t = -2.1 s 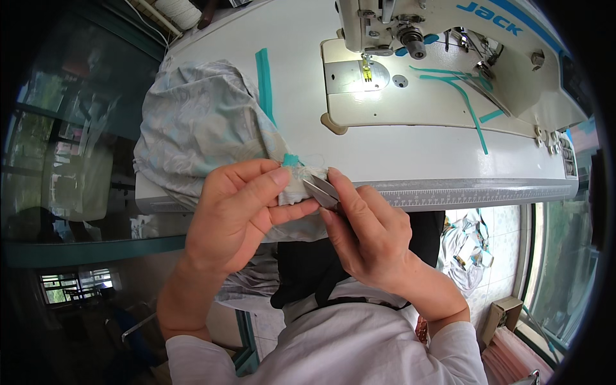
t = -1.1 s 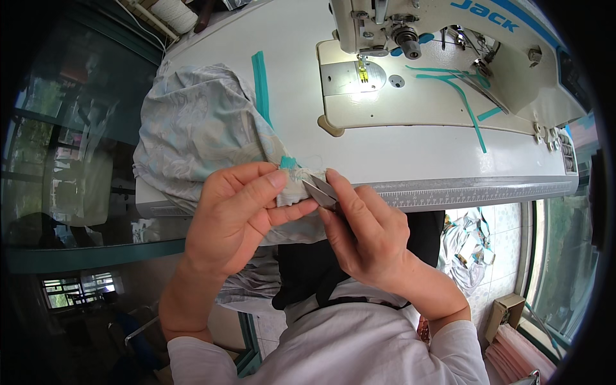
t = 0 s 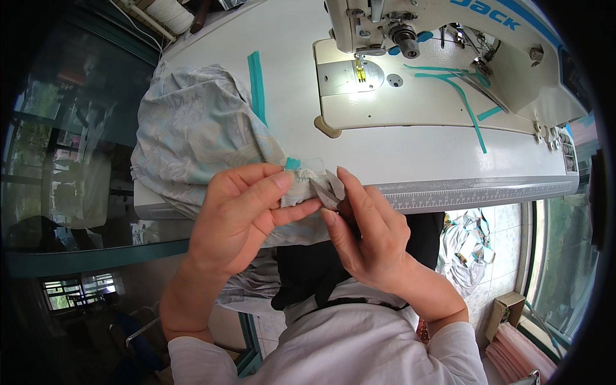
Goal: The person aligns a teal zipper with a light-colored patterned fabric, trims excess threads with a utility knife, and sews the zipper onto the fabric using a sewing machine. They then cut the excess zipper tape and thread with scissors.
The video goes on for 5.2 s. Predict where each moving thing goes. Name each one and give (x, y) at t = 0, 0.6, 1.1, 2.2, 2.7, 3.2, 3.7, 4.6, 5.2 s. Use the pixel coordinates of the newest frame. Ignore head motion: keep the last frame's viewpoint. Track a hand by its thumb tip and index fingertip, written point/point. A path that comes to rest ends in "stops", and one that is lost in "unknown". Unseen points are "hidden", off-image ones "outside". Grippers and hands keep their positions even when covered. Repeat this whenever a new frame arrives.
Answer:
light patterned fabric garment: (202, 133) (201, 133) (200, 133) (200, 133) (196, 139) (194, 140) (196, 139) (194, 143) (172, 155)
teal zipper end: (257, 87) (257, 87) (257, 87) (257, 87) (257, 87) (257, 87) (257, 87) (257, 87) (246, 101)
red-handled thread snips: (332, 194) (333, 195) hidden (351, 186) (343, 182) (338, 187) (342, 191) (397, 115) (392, 141)
left hand: (275, 176)/(302, 177) (276, 175)/(302, 175) (274, 176)/(302, 177) (281, 172)/(310, 175) (281, 174)/(312, 177) (280, 177)/(312, 180) (281, 179)/(312, 175) (296, 194)/(312, 181) (263, 233)/(286, 221)

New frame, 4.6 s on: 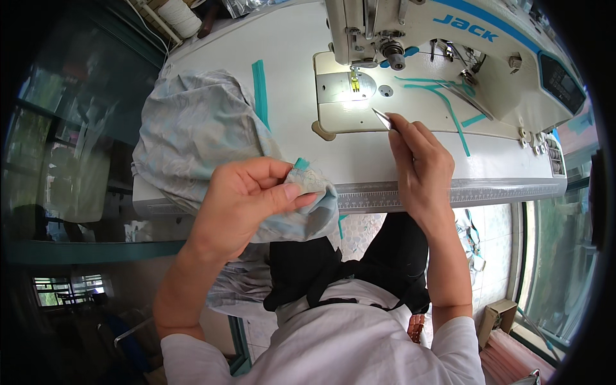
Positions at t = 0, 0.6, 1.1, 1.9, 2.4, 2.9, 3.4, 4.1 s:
light patterned fabric garment: (205, 137) (185, 145) (192, 157) (188, 159) (191, 157) (175, 150) (186, 149) (177, 146)
teal zipper end: (261, 93) (252, 104) (248, 104) (247, 106) (246, 101) (239, 99) (247, 111) (244, 118)
red-handled thread snips: (386, 121) (381, 143) stops
left hand: (294, 187)/(309, 177) (265, 216)/(286, 205) (261, 198)/(267, 207) (272, 183)/(269, 189) (252, 185)/(261, 190) (273, 145)/(294, 145) (299, 202)/(285, 200) (250, 185)/(257, 179)
right hand: (389, 138)/(388, 121) (291, 177)/(268, 208) (284, 210)/(260, 215) (245, 225)/(251, 218) (279, 182)/(280, 180) (269, 213)/(278, 211) (322, 153)/(307, 130) (287, 230)/(283, 196)

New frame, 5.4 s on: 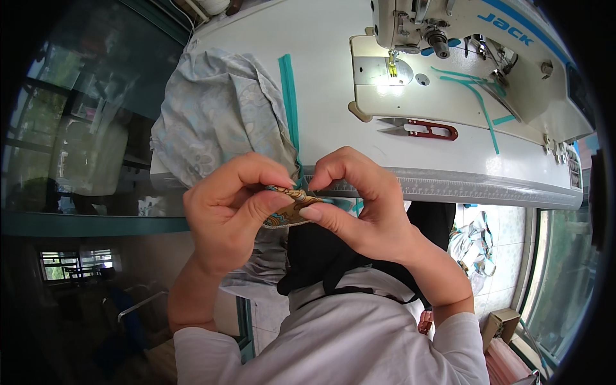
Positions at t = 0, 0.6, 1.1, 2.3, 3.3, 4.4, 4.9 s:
light patterned fabric garment: (226, 116) (226, 117) (225, 115) (229, 118) (220, 137) (226, 162) (213, 160)
teal zipper end: (289, 92) (289, 94) (289, 93) (285, 92) (281, 96) (141, 38) (126, 45)
left hand: (285, 195)/(283, 182) (265, 196)/(260, 184) (258, 191)/(255, 179) (269, 188)/(264, 181) (329, 240)/(323, 240) (200, 65)/(212, 85) (187, 58)/(204, 80)
right hand: (309, 201)/(317, 187) (298, 221)/(292, 223) (286, 230)/(287, 223) (326, 198)/(327, 196) (306, 229)/(305, 234) (289, 130)/(266, 115) (262, 132)/(241, 120)

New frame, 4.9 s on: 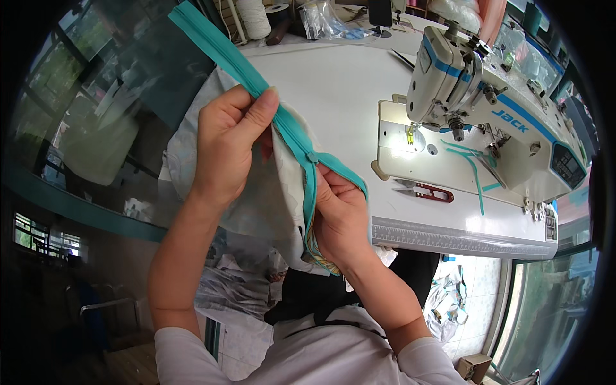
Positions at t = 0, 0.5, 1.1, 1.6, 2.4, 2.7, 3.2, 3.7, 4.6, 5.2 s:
light patterned fabric garment: (265, 188) (283, 183) (286, 183) (272, 171) (256, 161) (258, 176) (202, 54) (262, 128) (291, 115) (277, 134)
teal zipper end: (212, 43) (218, 37) (267, 69) (312, 115) (327, 117) (378, 115) (365, 144) (352, 170) (319, 137) (343, 145)
left hand: (272, 88)/(278, 113) (259, 47)/(253, 70) (282, 85)/(275, 94) (340, 187)/(341, 202) (312, 227)/(313, 219) (222, 186)/(223, 182) (201, 10)/(201, 7) (332, 175)/(339, 154) (320, 158)/(328, 158) (317, 172)/(324, 178)
right hand: (313, 174)/(292, 157) (345, 227)/(330, 214) (355, 235)/(339, 239) (345, 236)/(333, 240) (354, 192)/(340, 176) (311, 113)/(300, 107) outside (366, 172)/(361, 165) (467, 114)/(470, 116) (484, 181)/(485, 183)

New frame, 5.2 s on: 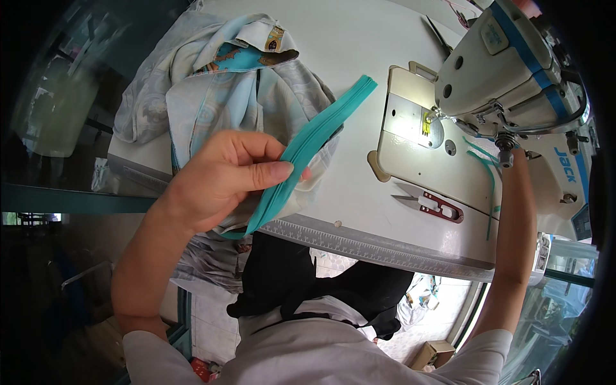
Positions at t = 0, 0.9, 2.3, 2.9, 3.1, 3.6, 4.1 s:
light patterned fabric garment: (231, 101) (215, 109) (214, 118) (222, 120) (222, 116) (163, 56) (234, 84)
teal zipper end: (332, 117) (339, 134) (350, 157) (360, 165) (367, 136) stops
large black scissors: hidden (505, 183) (373, 274) (371, 289) (387, 290) (505, 164) hidden
left hand: (287, 162)/(296, 169) (301, 193)/(298, 199) (302, 218)/(301, 217) (308, 231)/(308, 230) (299, 223)/(300, 220) unknown
right hand: (498, 197)/(497, 198) (502, 167)/(488, 166) (378, 325)/(380, 273) (370, 335)/(377, 288) (385, 341)/(391, 298) (495, 173)/(501, 160) (490, 137)/(490, 132)

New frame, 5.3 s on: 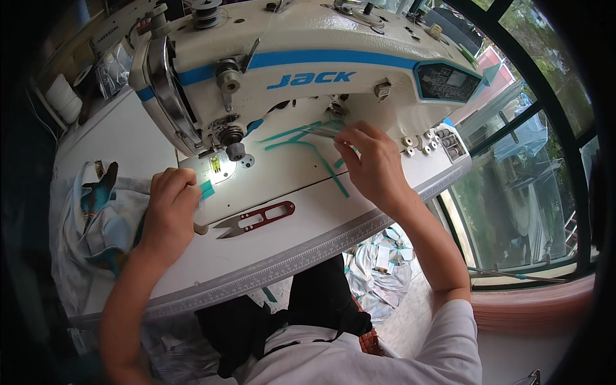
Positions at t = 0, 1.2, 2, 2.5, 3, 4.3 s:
light patterned fabric garment: (101, 226) (120, 219) stops
teal zipper end: (205, 191) (175, 194) stops
metal tweezers: (325, 134) (383, 168) (307, 112) (399, 142) (426, 150) (412, 192)
thin curved teal strip: (287, 134) (287, 134) (282, 122) (362, 158) (393, 157) (408, 165)
short teal strip: (303, 135) (303, 135) (303, 135) (303, 135) (325, 127) (349, 151)
left hand: (196, 199)/(192, 194) outside (323, 278)/(306, 212) (301, 214)/(293, 168) (306, 132)/(303, 124) (339, 150)/(354, 131)
right hand: (343, 147)/(343, 144) (374, 162)/(377, 158) (298, 120)/(301, 118) (369, 154)/(362, 155) (398, 158)/(390, 156) (389, 200)/(389, 186)

